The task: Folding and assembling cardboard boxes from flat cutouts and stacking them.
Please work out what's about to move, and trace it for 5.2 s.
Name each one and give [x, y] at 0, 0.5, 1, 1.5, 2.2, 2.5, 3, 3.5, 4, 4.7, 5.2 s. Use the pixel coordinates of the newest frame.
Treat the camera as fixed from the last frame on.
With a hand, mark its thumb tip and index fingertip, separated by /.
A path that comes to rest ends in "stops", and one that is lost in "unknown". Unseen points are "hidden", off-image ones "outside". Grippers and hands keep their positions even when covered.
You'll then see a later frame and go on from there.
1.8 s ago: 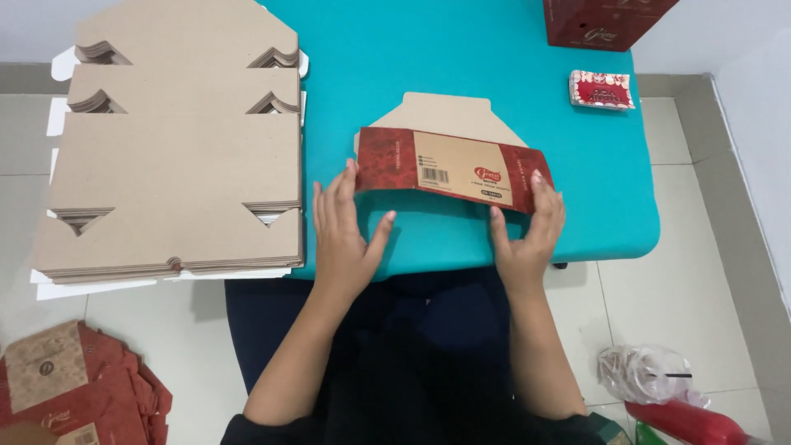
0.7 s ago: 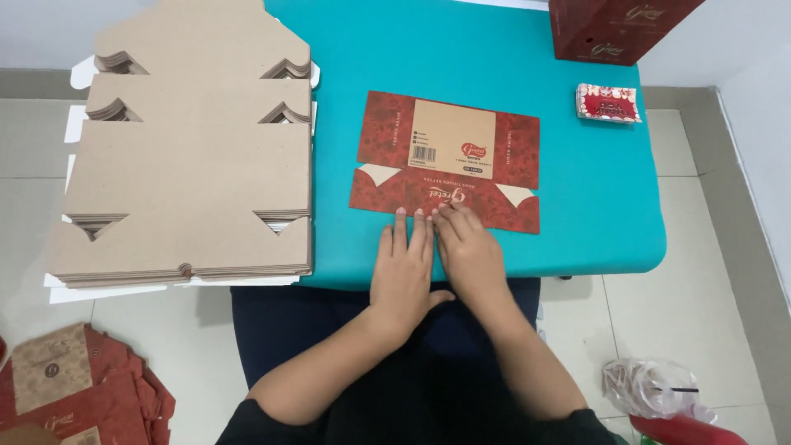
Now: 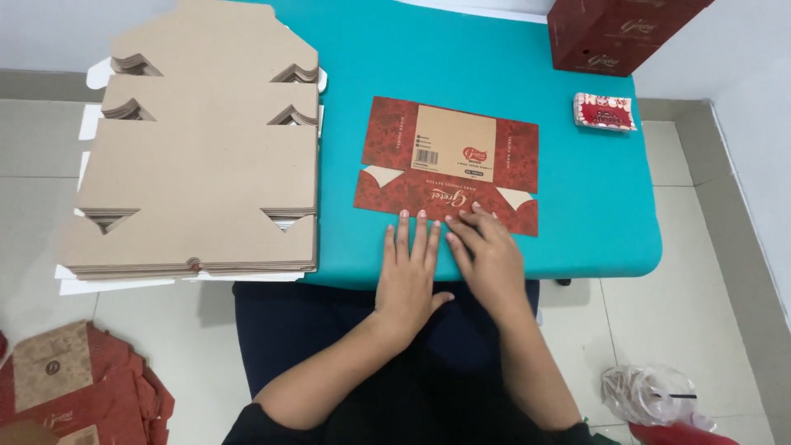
red and brown cardboard box blank: [450, 163] [447, 158] [453, 163] [673, 129] [465, 191] [455, 189] stops
left hand: [452, 299]/[437, 225] [452, 292]/[448, 230] [452, 292]/[449, 230] [431, 272]/[426, 234] [391, 276]/[366, 228] [377, 267]/[325, 217] [397, 304]/[332, 237] [408, 279]/[351, 218] [415, 277]/[365, 229] [423, 285]/[363, 225] [425, 288]/[377, 224]
right hand: [450, 235]/[448, 221] [529, 166]/[539, 161] [541, 149]/[552, 136] [626, 224]/[623, 217] [429, 279]/[426, 248] [383, 278]/[377, 250] [361, 282]/[374, 249] [369, 263]/[374, 221] [373, 260]/[374, 230] [374, 283]/[376, 229] [411, 289]/[391, 236]

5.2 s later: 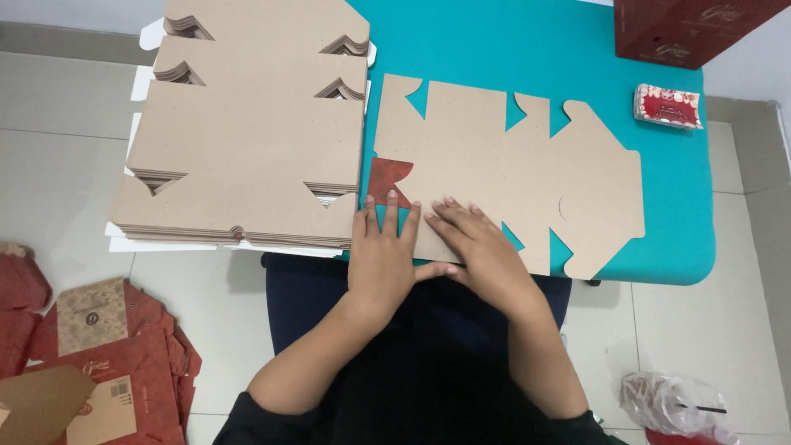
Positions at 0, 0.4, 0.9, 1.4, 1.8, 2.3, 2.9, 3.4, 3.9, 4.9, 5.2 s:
left hand: [459, 273]/[415, 204] [466, 274]/[404, 202] [470, 273]/[420, 204] [465, 275]/[422, 208] [453, 283]/[422, 210] [467, 287]/[429, 211] [499, 300]/[493, 217] [500, 302]/[500, 221] [498, 297]/[504, 223] [521, 291]/[509, 224] [519, 290]/[531, 224]
right hand: [443, 272]/[427, 217] [500, 224]/[500, 208] [500, 207]/[505, 207] [485, 219]/[489, 208] [441, 231]/[429, 208] [476, 285]/[486, 223] [532, 270]/[531, 230] [535, 218]/[565, 193] [521, 237]/[522, 225] [519, 258]/[532, 226] [526, 279]/[548, 231]

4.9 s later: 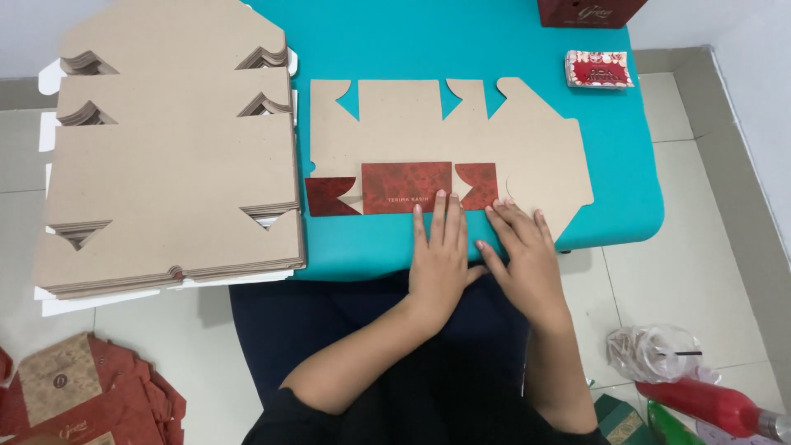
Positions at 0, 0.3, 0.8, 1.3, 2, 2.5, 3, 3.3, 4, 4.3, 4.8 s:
red and brown cardboard box blank: [445, 152] [443, 154] [442, 155] [441, 155] [441, 154] [443, 155] [438, 155] [438, 155] [438, 154] [444, 147] [468, 244]
left hand: [488, 274]/[464, 210] [486, 273]/[485, 206] [491, 279]/[505, 209] [491, 275]/[503, 207] [490, 276]/[504, 208] [492, 277]/[504, 209] [493, 277]/[504, 209] [492, 278]/[503, 210] [500, 274]/[502, 210] [509, 266]/[514, 206] [483, 334]/[490, 327]
right hand: [477, 243]/[485, 209] [487, 262]/[500, 211] [540, 198]/[571, 183] [535, 202]/[545, 190] [508, 224]/[508, 204] [539, 199]/[572, 177] [540, 193]/[550, 175] [540, 160]/[543, 135] [541, 221]/[549, 193] [541, 228]/[549, 201] [507, 260]/[491, 236]

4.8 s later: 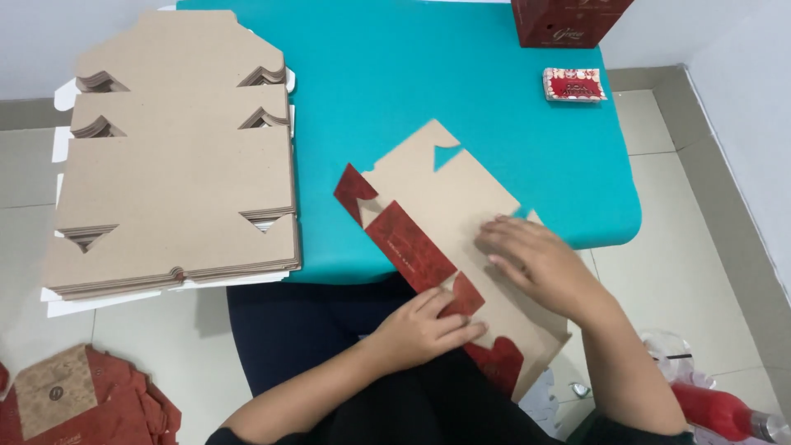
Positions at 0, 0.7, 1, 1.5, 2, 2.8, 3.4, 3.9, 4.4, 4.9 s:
red and brown cardboard box blank: [455, 247] [455, 201] [460, 186] [442, 189] [442, 174] [446, 175] [447, 176] [445, 176] [454, 187] [450, 182]
left hand: [471, 335]/[478, 327] [377, 186]/[377, 174] [368, 248]/[349, 188] [363, 291]/[339, 231] [356, 235]/[325, 191] [401, 262]/[363, 210] [430, 281]/[363, 214] [442, 278]/[393, 207] [435, 271]/[392, 210] [437, 275]/[413, 217]
right hand: [492, 261]/[476, 239] [420, 276]/[425, 226] [420, 251]/[427, 209] [397, 224]/[428, 190] [401, 226]/[395, 213] [385, 210]/[387, 203] [385, 254]/[387, 214] [438, 270]/[435, 218] [436, 216]/[455, 185] [430, 218]/[427, 209]

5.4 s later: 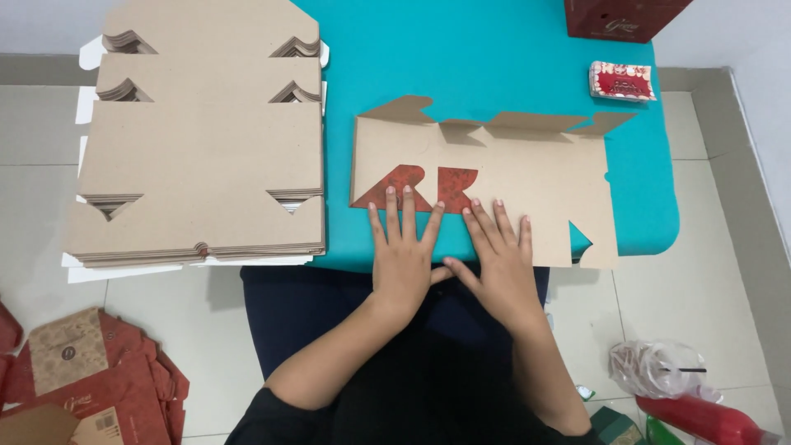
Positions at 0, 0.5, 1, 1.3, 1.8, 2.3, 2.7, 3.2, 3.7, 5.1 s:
red and brown cardboard box blank: [482, 171] [482, 166] [476, 161] [476, 161] [479, 163] [476, 163] [478, 162] [479, 162] [485, 158] [480, 154]
left hand: [457, 273]/[441, 203] [467, 269]/[469, 200] [484, 275]/[487, 206] [492, 274]/[493, 205] [488, 269]/[492, 209] [486, 267]/[489, 210] [484, 266]/[489, 210] [486, 266]/[490, 204] [508, 249]/[499, 187] [524, 201]/[551, 162]
right hand: [445, 259]/[463, 210] [472, 263]/[473, 210] [548, 204]/[606, 174] [536, 207]/[546, 204] [523, 227]/[527, 210] [567, 253]/[586, 221] [607, 230]/[642, 195] [618, 207]/[630, 183] [583, 195]/[586, 172] [577, 186]/[572, 182]

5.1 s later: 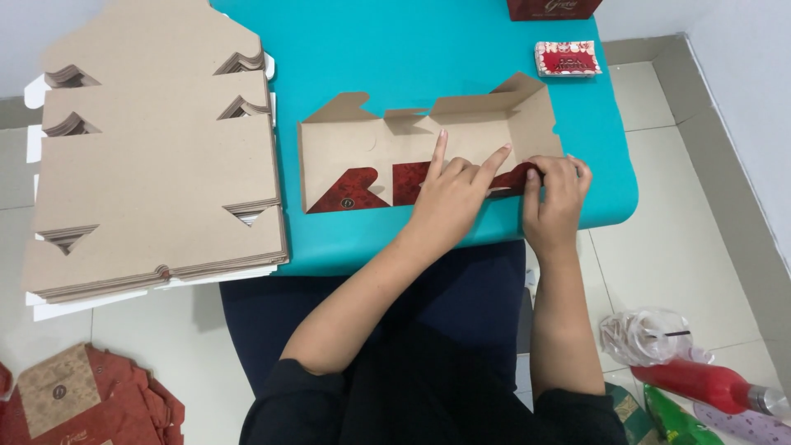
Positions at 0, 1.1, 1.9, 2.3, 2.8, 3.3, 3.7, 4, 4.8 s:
red and brown cardboard box blank: [435, 148] [432, 149] [449, 141] [457, 138] [459, 138] [428, 131] [421, 131] [410, 134] [410, 73]
left hand: [485, 190]/[502, 148] [410, 218]/[386, 188] [446, 180]/[456, 175] [457, 181]/[478, 171] [465, 180]/[476, 169] [398, 173]/[401, 168] [438, 187]/[404, 134] [448, 221]/[427, 195] [384, 132]/[383, 117]
right hand: [531, 169]/[526, 165] [497, 171]/[495, 167] [499, 172]/[496, 169] [498, 176]/[494, 172] [495, 181]/[489, 174] [522, 171]/[537, 140] [495, 196]/[493, 183] [462, 202]/[459, 191] [427, 116]/[430, 110]

